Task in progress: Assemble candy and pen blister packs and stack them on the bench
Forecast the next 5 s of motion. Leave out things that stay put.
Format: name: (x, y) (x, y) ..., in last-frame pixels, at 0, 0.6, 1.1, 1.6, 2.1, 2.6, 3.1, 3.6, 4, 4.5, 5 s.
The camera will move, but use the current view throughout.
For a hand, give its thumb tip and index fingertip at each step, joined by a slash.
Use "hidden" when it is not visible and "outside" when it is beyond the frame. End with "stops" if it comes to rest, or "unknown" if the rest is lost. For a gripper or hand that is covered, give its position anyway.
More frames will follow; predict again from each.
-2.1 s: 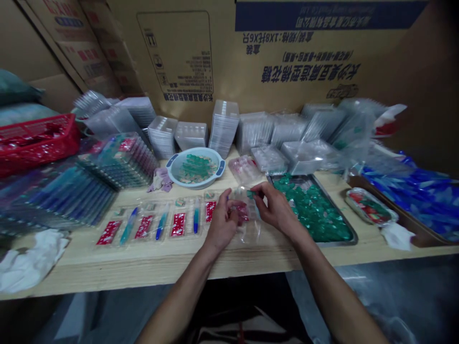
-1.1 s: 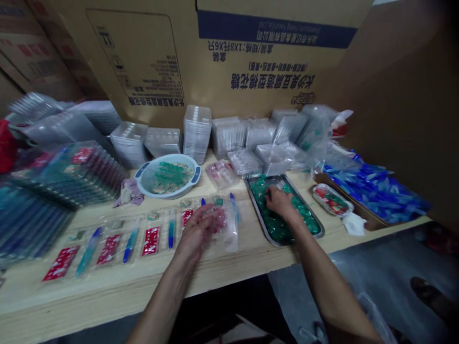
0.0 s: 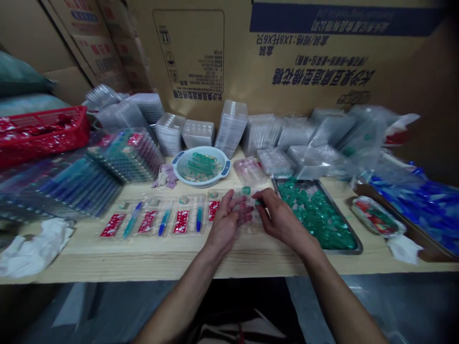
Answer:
green translucent candy piece: (246, 190) (248, 193) (247, 193) (246, 192) (247, 193) (241, 193) (238, 193) (242, 197) (238, 194) (240, 195) (235, 191)
green translucent candy piece: (257, 203) (252, 201) (247, 201) (246, 199) (248, 199) (242, 199) (238, 199) (243, 203) (241, 201) (240, 202) (236, 197)
green translucent candy piece: hidden hidden hidden (295, 194) (274, 197) (246, 207) (239, 209) (245, 212) (243, 208) (240, 208) (239, 204)
green translucent candy piece: hidden hidden hidden hidden hidden hidden hidden (290, 201) (255, 212) (242, 214) (241, 213)
left hand: (243, 211)/(233, 190) (247, 215)/(239, 192) (246, 214)/(236, 193) (243, 211)/(235, 195) (248, 210)/(237, 194) (241, 212)/(232, 194) (235, 211)/(231, 197) (246, 207)/(238, 199) (240, 205)/(234, 195) stops
right hand: (261, 207)/(252, 201) (254, 208)/(248, 202) (253, 208)/(243, 200) (295, 196)/(294, 192) (278, 196)/(271, 192) (253, 209)/(245, 204) (247, 216)/(236, 205) (295, 199)/(294, 196) (264, 214)/(259, 209) (248, 224)/(238, 223) (297, 204)/(292, 199)

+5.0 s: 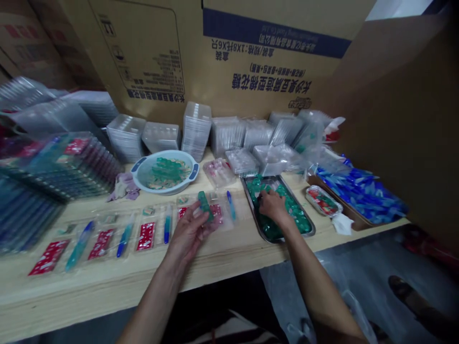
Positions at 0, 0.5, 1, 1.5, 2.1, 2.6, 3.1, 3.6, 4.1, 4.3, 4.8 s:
clear plastic blister tray: (207, 212) (213, 209) (206, 212) (201, 213) (200, 214) (196, 215) stops
green translucent candy piece: (202, 196) (207, 194) (198, 195) (193, 197) (191, 197) (188, 197) (189, 198) (189, 199) (188, 197) (185, 197) (189, 198)
green translucent candy piece: (204, 203) (210, 200) (201, 202) (196, 203) (195, 204) (192, 204) (192, 204) (192, 205) (192, 204) (189, 204) (193, 206)
green translucent candy piece: (207, 209) (213, 208) (206, 209) (200, 211) (199, 211) (195, 211) stops
green translucent candy piece: (209, 218) (216, 216) (210, 218) (205, 219) (203, 219) (199, 219) stops
green translucent candy piece: (260, 199) (251, 197) (221, 213) (212, 219) (212, 219) (209, 225) (204, 229) (201, 232) (199, 232) (202, 230) (198, 235)
left hand: (210, 214)/(203, 201) (216, 213)/(207, 199) (207, 215)/(199, 200) (201, 216)/(195, 201) (199, 215)/(194, 202) (193, 215)/(190, 203) stops
right hand: (263, 201)/(259, 197) (252, 200)/(249, 195) (223, 216)/(216, 212) (210, 222)/(206, 215) (211, 219)/(211, 215) (217, 231)/(203, 223) (210, 232)/(201, 230) (208, 236)/(195, 237) (207, 237)/(194, 234) (208, 233)/(201, 230) (207, 239)/(195, 239)

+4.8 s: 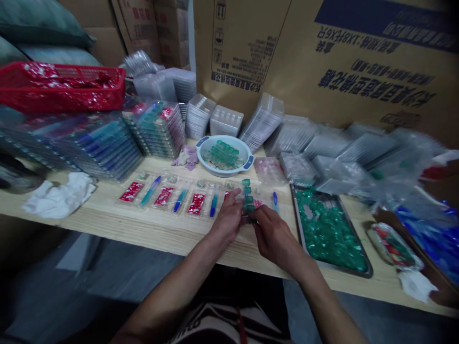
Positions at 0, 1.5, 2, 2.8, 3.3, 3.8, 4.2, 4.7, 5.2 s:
clear plastic blister tray: (247, 202) (246, 193) (242, 186) hidden hidden hidden hidden hidden hidden
green translucent candy piece: (246, 183) (243, 174) (236, 171) hidden hidden hidden hidden hidden hidden
green translucent candy piece: (247, 190) (244, 181) (241, 178) hidden hidden hidden hidden hidden hidden
green translucent candy piece: (248, 199) (245, 190) (243, 188) hidden hidden hidden hidden hidden hidden
clear plastic blister tray: hidden hidden hidden hidden (162, 183) (166, 192) (239, 196) (263, 219) (272, 219)
left hand: (248, 199)/(243, 189) (254, 205)/(243, 192) (227, 195)/(223, 183) (147, 170)/(145, 166) (167, 174)/(157, 168) (173, 184)/(169, 179) (231, 184)/(227, 183) (268, 207)/(263, 198) (275, 209)/(272, 202)
right hand: (257, 225)/(247, 221) (269, 210)/(266, 200) (261, 192)/(262, 180) (260, 173)/(259, 168) (246, 209)/(242, 206) (231, 220)/(226, 213) (258, 216)/(248, 208) (311, 204)/(313, 197) (310, 206)/(307, 203)

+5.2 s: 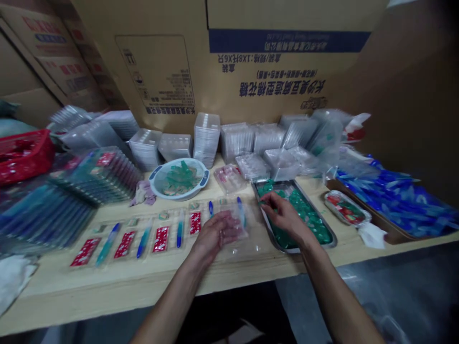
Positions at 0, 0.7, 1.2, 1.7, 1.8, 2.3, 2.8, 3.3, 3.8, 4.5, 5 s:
clear plastic blister tray: (233, 232) (231, 235) (226, 236) (232, 238) (235, 239) (230, 240) (233, 241) (228, 236) (221, 237) (220, 246) (216, 242)
green translucent candy piece: (261, 204) (233, 216) (223, 215) (228, 217) (231, 218) (226, 219) (229, 220) (224, 212) (219, 214) (219, 219) (213, 217)
green translucent candy piece: hidden hidden hidden hidden hidden hidden hidden (247, 209) (225, 223) (220, 229) (216, 225)
left hand: (231, 221)/(230, 215) (229, 232)/(230, 217) (223, 229)/(222, 217) (226, 229)/(226, 218) (229, 230)/(228, 219) (226, 230)/(225, 220) (227, 231)/(227, 221) (225, 223)/(212, 208) (221, 229)/(210, 210) (219, 235)/(213, 214) (216, 226)/(212, 218)
right hand: (262, 206)/(261, 204) (241, 220)/(231, 215) (261, 196)/(253, 188) (281, 194)/(274, 188) (278, 192)/(273, 183) (291, 193)/(285, 192) (278, 185)/(280, 184) (254, 212)/(249, 208) (231, 227)/(225, 222) (228, 236)/(216, 229) (283, 222)/(281, 207)

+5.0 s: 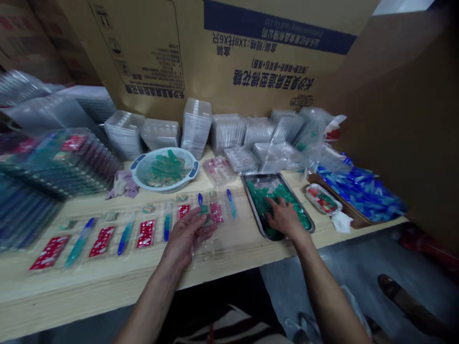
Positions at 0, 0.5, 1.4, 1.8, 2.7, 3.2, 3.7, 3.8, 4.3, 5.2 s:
clear plastic blister tray: (207, 234) (211, 237) (217, 236) (217, 232) (212, 238) (209, 232) (211, 234) (211, 234) (216, 231) (211, 231)
green translucent candy piece: (204, 209) (208, 213) (212, 214) (217, 212) (210, 210) (207, 210) (209, 211) (209, 211) (210, 213) (206, 212)
green translucent candy piece: (207, 218) (210, 223) (212, 223) (219, 223) (212, 219) (209, 217) (211, 218) (211, 218) (212, 220) (209, 220)
green translucent candy piece: hidden hidden (268, 203) (224, 216) (215, 219) (222, 224) (215, 229) (214, 229) (215, 230) (212, 228)
left hand: (208, 218)/(203, 210) (211, 221)/(207, 214) (213, 220)/(203, 205) (221, 214)/(222, 217) (213, 220)/(219, 221) (206, 231)/(207, 207) (209, 231)/(211, 209) (209, 231)/(212, 210) (209, 230)/(203, 211) (206, 228)/(200, 211)
right hand: (269, 213)/(268, 199) (286, 191)/(280, 189) (267, 199)/(271, 201) (229, 220)/(227, 221) (215, 224)/(208, 219) (227, 226)/(220, 225) (223, 233)/(211, 228) (223, 234)/(209, 228) (238, 222)/(229, 217) (269, 215)/(264, 206)

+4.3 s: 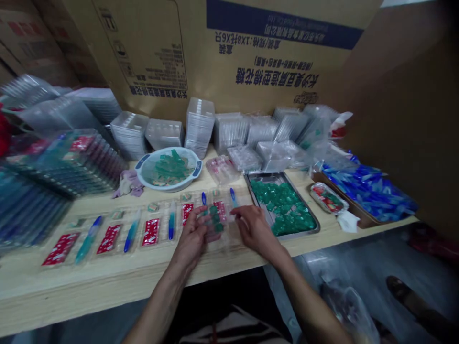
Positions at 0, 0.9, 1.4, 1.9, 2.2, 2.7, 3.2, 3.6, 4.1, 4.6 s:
clear plastic blister tray: (219, 228) (214, 228) (218, 230) (218, 230) (214, 227) (211, 225) (210, 226) (206, 221) (200, 216) (203, 223)
green translucent candy piece: (214, 210) (209, 210) (212, 209) (214, 211) (210, 207) (208, 205) (205, 208) (200, 204) (193, 199) (196, 201)
green translucent candy piece: (216, 218) (212, 217) (215, 216) hidden hidden hidden hidden hidden (197, 208) (200, 211)
green translucent candy piece: (219, 227) (215, 225) (218, 225) (219, 229) (215, 226) hidden hidden hidden (202, 216) (204, 219)
green translucent candy piece: hidden (267, 207) (249, 210) (220, 218) (215, 216) (218, 215) (213, 217) (209, 214) (219, 214) (211, 228)
left hand: (213, 227)/(206, 209) (209, 226)/(204, 208) (215, 223)/(215, 210) (220, 220)/(221, 219) (214, 217)/(219, 215) (213, 218)/(216, 217) (212, 219)/(212, 218) (203, 214)/(206, 212) (197, 218)/(197, 201) (199, 221)/(200, 201)
right hand: (241, 220)/(232, 214) (273, 213)/(268, 204) (251, 209)/(247, 205) (225, 219)/(223, 217) (219, 221)/(215, 215) (224, 217)/(217, 211) (219, 222)/(210, 215) (214, 213)/(213, 213) (224, 216)/(220, 214) (218, 232)/(209, 230)

